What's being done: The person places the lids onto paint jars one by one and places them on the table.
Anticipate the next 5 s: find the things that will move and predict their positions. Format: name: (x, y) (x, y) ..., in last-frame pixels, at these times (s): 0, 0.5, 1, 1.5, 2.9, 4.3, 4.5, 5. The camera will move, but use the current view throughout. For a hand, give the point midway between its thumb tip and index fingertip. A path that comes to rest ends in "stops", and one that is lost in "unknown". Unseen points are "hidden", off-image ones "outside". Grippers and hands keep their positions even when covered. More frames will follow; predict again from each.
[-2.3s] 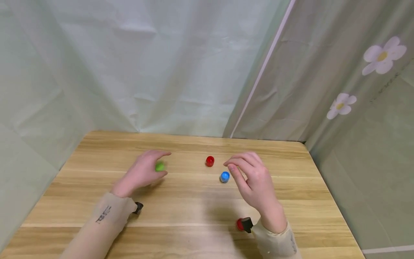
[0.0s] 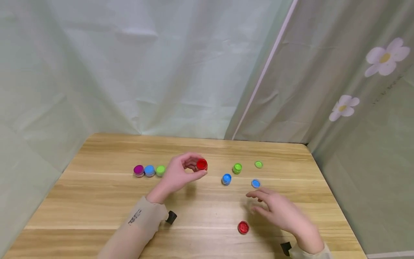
small red paint jar: (202, 165) (194, 164) (192, 165) (200, 172) (206, 180) (209, 183) stops
red jar lid: (243, 227) (243, 227) (241, 225) (226, 176) (207, 173) (210, 178) (210, 178) (210, 174)
left hand: (198, 166) (189, 164) (188, 166) (195, 172) (201, 180) stops
right hand: (242, 202) (232, 231) (231, 227) (216, 179) (197, 176) (201, 183) (201, 182) (203, 172)

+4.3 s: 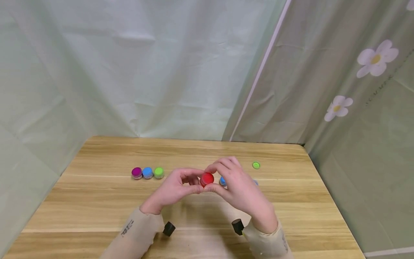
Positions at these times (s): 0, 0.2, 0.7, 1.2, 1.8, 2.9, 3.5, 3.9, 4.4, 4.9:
right hand: (198, 183) (198, 182) (200, 172) (196, 179) (196, 171) (198, 181) (199, 172) (197, 178) (197, 174) (202, 177)

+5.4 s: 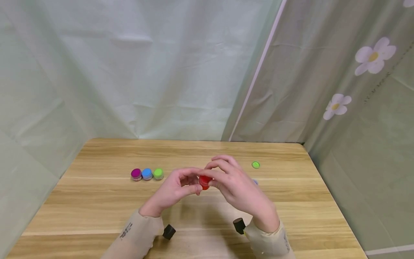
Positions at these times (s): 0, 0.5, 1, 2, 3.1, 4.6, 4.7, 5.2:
small red paint jar: (204, 185) (205, 182) (206, 184) (206, 188) (187, 169) (169, 174) stops
red jar lid: (205, 179) (206, 178) (206, 177) (205, 183) (186, 166) (169, 172) stops
left hand: (198, 182) (199, 182) (199, 180) (199, 185) (185, 168) (166, 171) (166, 171) (165, 165)
right hand: (196, 180) (197, 182) (196, 175) (196, 182) (202, 172) (210, 175) (210, 175) (221, 170)

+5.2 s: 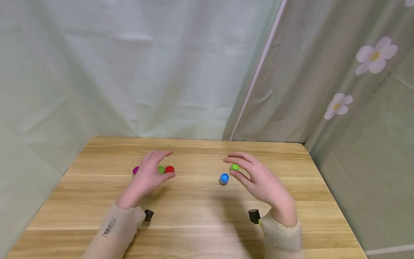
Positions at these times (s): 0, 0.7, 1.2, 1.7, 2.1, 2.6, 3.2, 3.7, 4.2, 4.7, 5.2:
small blue paint jar: (224, 179) (224, 179) (224, 179) (224, 180) (224, 181) (218, 176) (202, 161) (201, 161) (206, 165) (214, 170) (217, 170)
blue jar lid: (253, 183) (253, 183) (253, 183) (253, 183) (253, 183) (253, 183) (253, 182) (254, 183) (236, 165) (221, 166) (219, 171)
left hand: (166, 163) (210, 176) (219, 180) (218, 180) (218, 182) (213, 177) (199, 165) (198, 167) (203, 170) (211, 177) (212, 179)
right hand: (221, 168) (262, 166) (259, 172) (255, 176) (254, 178) (248, 178) (243, 184) (244, 184) (227, 167) (212, 167) (210, 175)

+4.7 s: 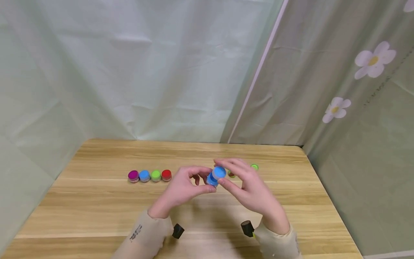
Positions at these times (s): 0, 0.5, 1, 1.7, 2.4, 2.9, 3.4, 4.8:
right hand: (210, 172) (207, 180) (207, 182) (207, 179) (206, 183) (206, 177) (208, 186) (208, 172)

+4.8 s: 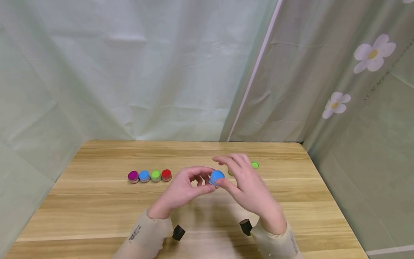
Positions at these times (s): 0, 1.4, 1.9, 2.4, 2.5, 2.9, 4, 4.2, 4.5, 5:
small blue paint jar: (215, 181) (215, 181) (214, 179) (214, 182) (214, 182) (215, 182) (214, 181) (214, 181) (212, 176) (190, 167)
blue jar lid: (217, 176) (217, 177) (215, 173) (215, 178) (215, 178) (216, 177) (216, 177) (216, 177) (213, 171) (189, 163)
left hand: (209, 181) (209, 182) (207, 179) (208, 180) (208, 180) (208, 182) (209, 182) (209, 181) (207, 172) (185, 165)
right hand: (207, 171) (202, 178) (209, 170) (207, 177) (207, 178) (207, 182) (206, 180) (207, 180) (206, 168) (222, 157)

